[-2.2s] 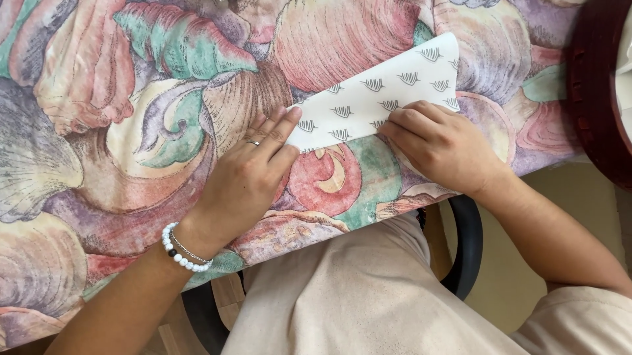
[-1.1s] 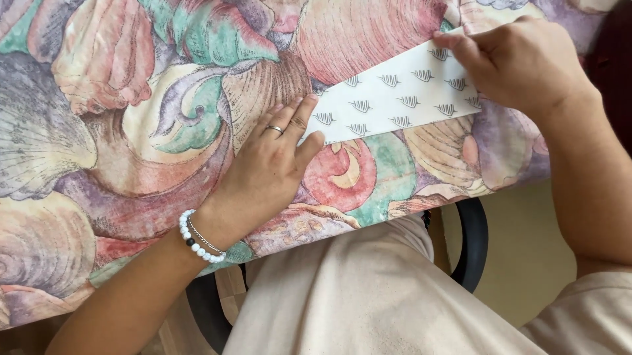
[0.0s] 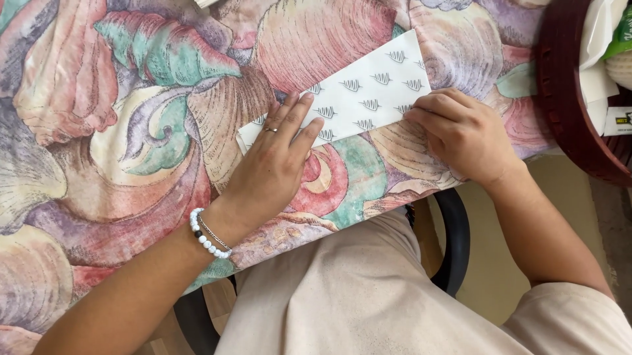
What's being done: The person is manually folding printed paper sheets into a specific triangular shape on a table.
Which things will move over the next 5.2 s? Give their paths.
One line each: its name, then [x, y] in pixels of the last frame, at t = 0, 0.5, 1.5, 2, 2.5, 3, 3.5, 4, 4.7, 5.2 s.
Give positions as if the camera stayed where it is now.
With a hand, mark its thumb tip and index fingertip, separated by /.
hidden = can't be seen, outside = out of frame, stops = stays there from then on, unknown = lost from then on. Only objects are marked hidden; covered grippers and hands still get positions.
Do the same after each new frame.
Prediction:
folded leaf-print paper wedge: [351, 99] [349, 100] [354, 100] [353, 100] [358, 98] [358, 95] [348, 100] [346, 104] [341, 112] [345, 108]
left hand: [296, 145]/[321, 119] [301, 150]/[322, 119] [306, 154]/[337, 127] [303, 158]/[345, 130] [308, 161]/[316, 161] [287, 157]/[286, 160] [271, 155]/[306, 152] [273, 158]/[312, 150] [269, 156]/[305, 138] [273, 151]/[298, 134]
right hand: [430, 112]/[407, 114] [428, 112]/[409, 113] [416, 57]/[419, 36] [383, 134]/[388, 127] [403, 119]/[401, 121] [310, 139]/[292, 102] [422, 41]/[425, 31] [402, 119]/[396, 119] [371, 109]/[367, 76] [379, 75]/[376, 61]

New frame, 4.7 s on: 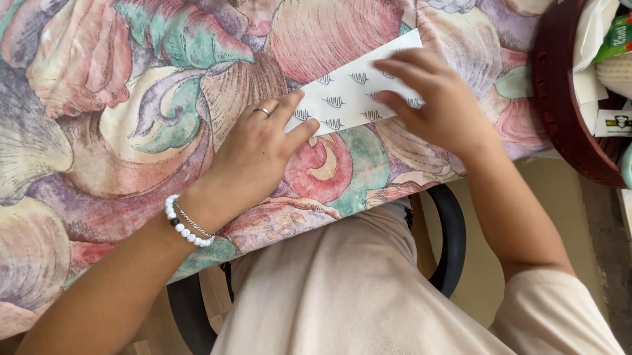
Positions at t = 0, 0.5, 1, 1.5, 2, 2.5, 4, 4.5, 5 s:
folded leaf-print paper wedge: [351, 93] [355, 92] [356, 96] [360, 106] outside outside stops
left hand: [276, 138]/[312, 122] [280, 132]/[305, 118] [236, 167]/[263, 129] [247, 142]/[267, 119] [215, 90]/[205, 44] outside outside outside outside
right hand: [377, 95]/[374, 64] [385, 64]/[383, 51] [389, 53]/[396, 48] [399, 60]/[405, 55] outside outside outside outside outside

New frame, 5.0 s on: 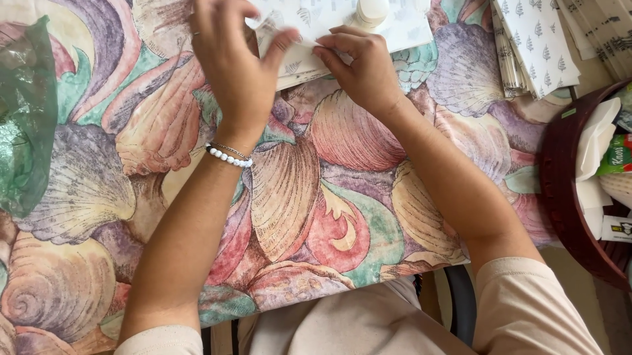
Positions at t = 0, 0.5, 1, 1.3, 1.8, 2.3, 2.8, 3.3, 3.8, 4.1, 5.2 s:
leaf-print paper sheet with logo: [331, 18] [313, 31] [294, 46] [289, 46] [259, 53] [300, 80] [296, 83] [300, 86] [294, 77] stops
small white bottle: [372, 11] [372, 11] [367, 11] [364, 12] [374, 14] [386, 16] stops
left hand: [296, 38]/[254, 19] [237, 15]/[240, 13] [219, 17]/[218, 27] [218, 22]/[222, 19] [142, 34]/outside [212, 90]/[212, 62] [204, 97]/[202, 95] [218, 102]/[210, 122] [214, 103]/[219, 88] [212, 99]/[210, 90] [205, 101]/[170, 84]
right hand: [317, 49]/[317, 44] [299, 91]/[294, 83] [357, 16]/outside [349, 24]/outside outside [376, 103]/[408, 36] [379, 107]/[405, 49] [372, 110]/[383, 70] [370, 110]/[377, 84] [370, 109]/[375, 87] [365, 109]/[365, 96]

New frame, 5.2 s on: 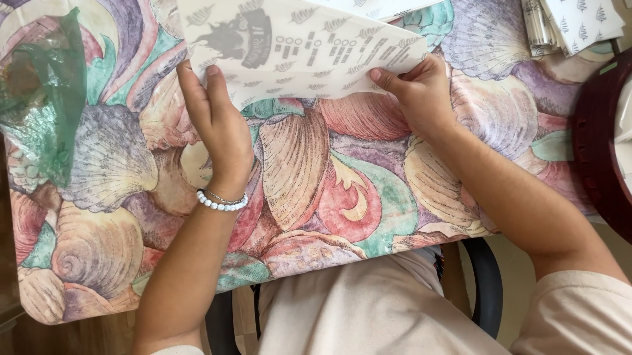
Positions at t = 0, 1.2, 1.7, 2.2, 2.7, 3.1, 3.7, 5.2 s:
leaf-print paper sheet with logo: [296, 49] [301, 52] [291, 46] [296, 53] [358, 175] [353, 175] [351, 175] [342, 179]
left hand: [210, 72]/[180, 61] [222, 72]/[211, 56] [221, 77]/[219, 74] [229, 85]/[223, 65] [291, 137]/[280, 102] [284, 126]/[293, 115] [281, 123]/[283, 123] [285, 127]/[291, 132]
right hand: [370, 76]/[370, 63] [396, 19]/outside outside/[355, 23] outside [347, 120]/[348, 118] [339, 118]/[347, 116] [338, 118]/[345, 117] [339, 130]/[320, 124]

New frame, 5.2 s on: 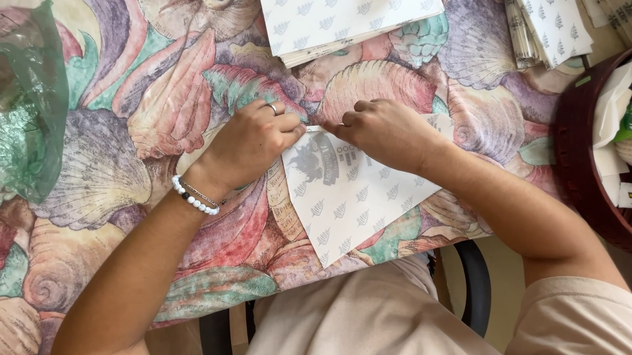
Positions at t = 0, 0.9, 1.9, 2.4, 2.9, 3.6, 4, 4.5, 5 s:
leaf-print paper sheet with logo: [355, 182] [359, 185] [361, 184] [363, 189] [367, 187] [370, 185] [370, 184] [369, 185] [371, 179]
left hand: [296, 130]/[300, 135] [326, 159]/[326, 130] [346, 167]/[329, 124] [347, 159]/[310, 123] [351, 161]/[328, 130] [354, 164]/[342, 120] [354, 169]/[348, 123] [361, 168]/[368, 115] [361, 167]/[351, 124]
right hand: [351, 133]/[331, 126] [355, 133]/[340, 131] [379, 131]/[359, 128] [377, 129]/[356, 126] [404, 122]/[381, 122] [440, 123]/[403, 114] [435, 121]/[400, 121] [428, 126]/[401, 124] [411, 127]/[411, 128]

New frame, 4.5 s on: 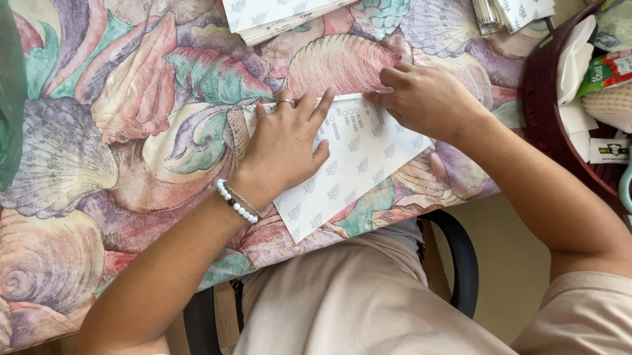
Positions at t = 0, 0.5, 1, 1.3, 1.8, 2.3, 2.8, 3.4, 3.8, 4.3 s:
leaf-print paper sheet with logo: [334, 155] [336, 150] [334, 147] [335, 149] [336, 146] [332, 148] [324, 143] [321, 148] [327, 147] [337, 152]
left hand: [328, 142]/[330, 88] [328, 141]/[316, 99] [326, 142]/[326, 94] [333, 135]/[329, 94] [331, 135]/[329, 94] [336, 137]/[337, 97] [290, 138]/[286, 98] [284, 145]/[267, 101] [284, 147]/[272, 101] [330, 114]/[308, 71]
right hand: [393, 96]/[367, 97] [377, 99]/[377, 100] [376, 102]/[354, 96] [377, 101]/[338, 94] [421, 104]/[398, 90] [375, 105]/[368, 102] [378, 113]/[361, 92] [376, 115]/[364, 89] [413, 100]/[403, 93] [449, 79]/[438, 58]

